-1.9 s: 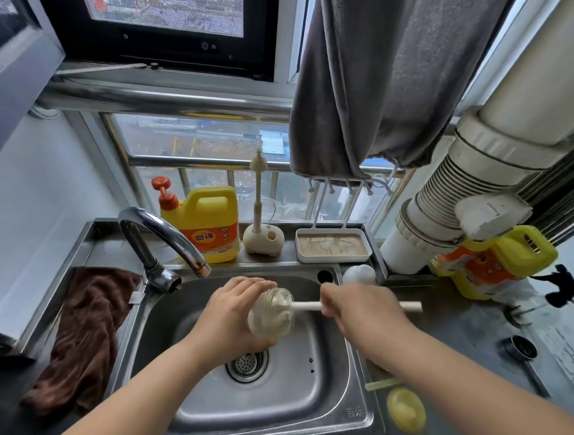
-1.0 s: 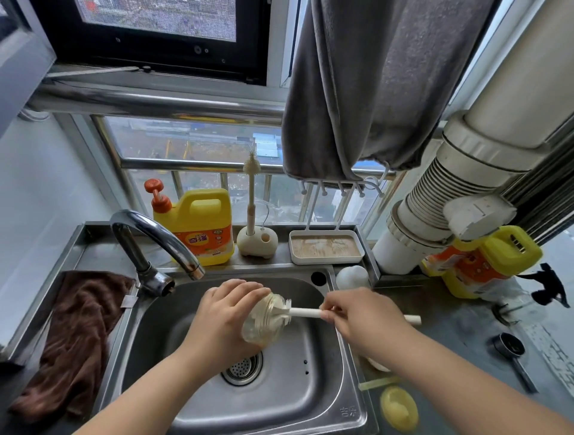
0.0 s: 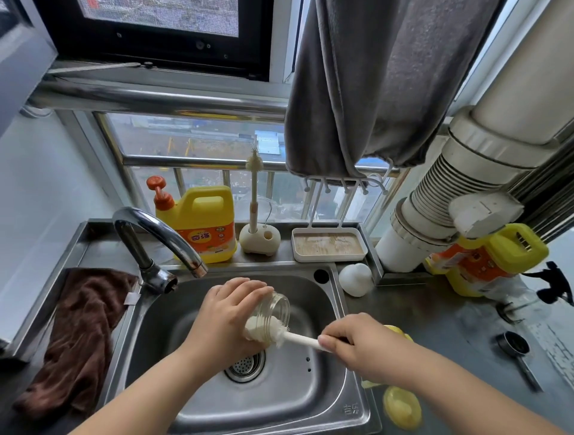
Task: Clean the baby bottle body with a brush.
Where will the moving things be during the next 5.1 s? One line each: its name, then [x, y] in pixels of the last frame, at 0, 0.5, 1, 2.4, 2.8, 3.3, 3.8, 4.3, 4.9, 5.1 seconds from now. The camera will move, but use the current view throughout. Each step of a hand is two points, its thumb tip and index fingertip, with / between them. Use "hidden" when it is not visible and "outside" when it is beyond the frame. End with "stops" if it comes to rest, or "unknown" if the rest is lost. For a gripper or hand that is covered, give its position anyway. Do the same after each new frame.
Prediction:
clear baby bottle body: [264, 318] [275, 316] [280, 326] [275, 310] [270, 298] [272, 295] [266, 292] [269, 298] [272, 297] [273, 302]
white long-handled bottle brush: [312, 343] [316, 332] [326, 326] [324, 327] [320, 327] [329, 296] [322, 328] [326, 324] [329, 289] [322, 326]
left hand: [274, 347]/[273, 290] [271, 333]/[265, 279] [280, 353]/[292, 293] [265, 340]/[281, 282] [271, 324]/[274, 269] [270, 326]/[275, 265] [266, 322]/[274, 263] [263, 326]/[278, 267] [267, 327]/[277, 267] [267, 331]/[283, 273]
right hand: [318, 333]/[337, 355] [320, 326]/[321, 345] [328, 325]/[333, 323] [326, 319]/[329, 335] [325, 322]/[335, 343] [333, 289]/[336, 290] [327, 322]/[331, 344] [330, 318]/[334, 327] [338, 306]/[341, 299] [326, 319]/[330, 332]

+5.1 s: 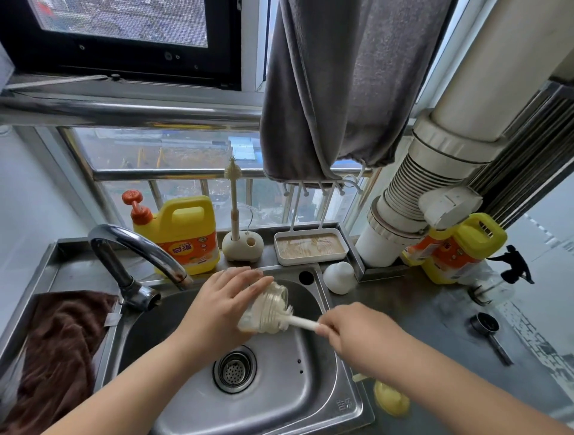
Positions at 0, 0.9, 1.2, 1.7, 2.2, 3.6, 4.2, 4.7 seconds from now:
clear baby bottle body: [262, 308] [275, 319] [274, 311] [269, 296] [275, 290] [259, 293] [259, 287] [262, 306]
white long-handled bottle brush: [311, 326] [321, 342] [319, 305] [318, 322] [316, 327] [316, 326] [316, 310] [321, 297]
left hand: [258, 336]/[270, 278] [271, 348]/[289, 279] [266, 347]/[278, 278] [267, 326]/[273, 263] [277, 314]/[277, 256] [266, 316]/[261, 265] [270, 312]/[260, 257] [265, 338]/[264, 272]
right hand: [315, 319]/[319, 330] [323, 334]/[328, 356] [366, 357]/[333, 327] [325, 322]/[312, 319] [315, 317]/[309, 328] [321, 322]/[327, 347] [324, 309]/[326, 323] [341, 326]/[336, 310]

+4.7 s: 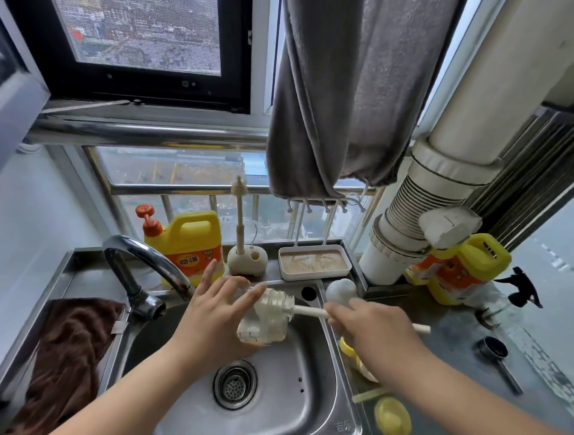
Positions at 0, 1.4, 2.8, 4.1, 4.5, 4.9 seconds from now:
clear baby bottle body: [260, 318] [273, 314] [274, 312] [265, 309] [264, 309] [267, 303]
white long-handled bottle brush: [318, 312] [317, 346] [322, 309] [310, 345] [318, 314] [311, 337]
left hand: [262, 351]/[263, 285] [268, 337]/[272, 288] [265, 355]/[273, 284] [263, 337]/[268, 275] [271, 332]/[268, 274] [272, 326]/[265, 273]
right hand: [337, 342]/[333, 326] [317, 336]/[302, 358] [349, 325]/[321, 301] [314, 339]/[299, 351] [340, 312]/[323, 310] [310, 327]/[293, 344]

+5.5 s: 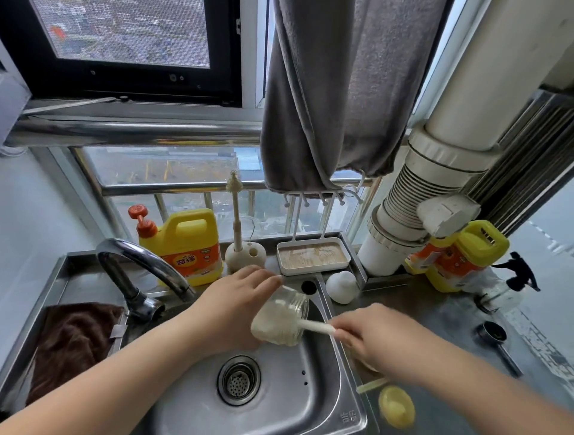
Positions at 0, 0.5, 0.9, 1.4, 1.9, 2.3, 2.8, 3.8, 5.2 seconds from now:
white long-handled bottle brush: [323, 328] [313, 350] [322, 309] [320, 356] [321, 347] [327, 303] [320, 338] [315, 313] [323, 297]
left hand: [255, 355]/[277, 284] [266, 348]/[281, 281] [261, 353]/[271, 280] [263, 357]/[275, 287] [268, 345]/[274, 276] [267, 344]/[275, 276] [275, 326]/[274, 269] [274, 363]/[290, 288] [261, 346]/[272, 277]
right hand: [328, 324]/[326, 326] [315, 339]/[302, 351] [374, 359]/[337, 319] [326, 352]/[321, 371] [328, 343]/[318, 356] [374, 339]/[337, 307] [324, 328]/[310, 350] [345, 340]/[331, 330] [360, 325]/[344, 314]

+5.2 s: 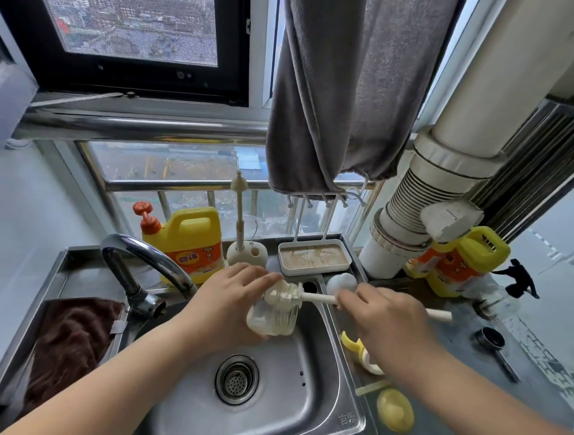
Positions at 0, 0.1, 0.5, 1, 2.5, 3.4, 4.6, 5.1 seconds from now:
clear baby bottle body: [271, 312] [271, 305] [271, 306] [268, 301] [267, 316] [268, 315] [261, 313] [262, 307]
white long-handled bottle brush: [326, 299] [325, 318] [327, 327] [320, 338] [311, 323] [307, 308] [316, 343] [320, 348]
left hand: [263, 346]/[276, 278] [265, 339]/[275, 273] [271, 334]/[278, 271] [270, 325]/[273, 268] [262, 358]/[275, 287] [268, 355]/[281, 281] [256, 342]/[272, 278] [264, 332]/[266, 273]
right hand: [363, 327]/[347, 316] [336, 322]/[340, 317] [332, 324]/[337, 333] [326, 332]/[336, 348] [315, 322]/[321, 323] [330, 317]/[323, 314] [322, 339]/[323, 355] [325, 341]/[316, 370]

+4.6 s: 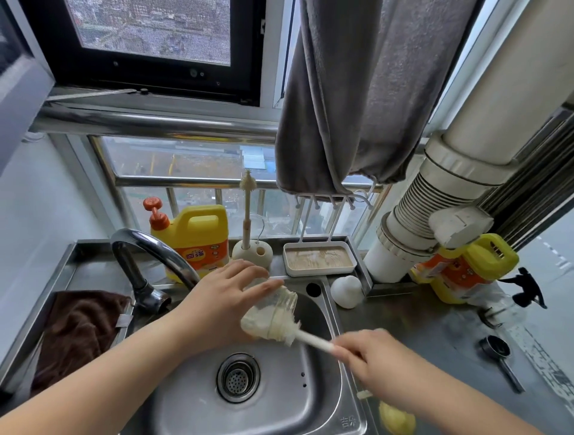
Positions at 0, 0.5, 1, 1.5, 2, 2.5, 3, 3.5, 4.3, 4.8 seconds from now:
clear baby bottle body: [267, 312] [268, 306] [276, 319] [286, 316] [284, 325] [287, 320] [276, 310] [283, 311] [286, 309] [285, 304]
white long-handled bottle brush: [321, 344] [326, 350] [317, 353] [320, 335] [314, 327] [312, 331] [328, 319] [311, 335] [315, 335] [314, 329]
left hand: [262, 341]/[279, 278] [270, 331]/[274, 273] [272, 346]/[279, 272] [287, 351]/[299, 280] [286, 361]/[305, 290] [287, 354]/[300, 286] [275, 343]/[287, 275] [279, 344]/[295, 278] [285, 341]/[297, 273] [288, 340]/[294, 271]
right hand: [328, 340]/[328, 357] [332, 342]/[321, 371] [320, 346]/[312, 375] [323, 338]/[318, 340] [351, 336]/[319, 324] [330, 341]/[322, 340] [335, 327]/[327, 314] [315, 335]/[307, 334] [322, 335]/[307, 333] [314, 329]/[301, 328]

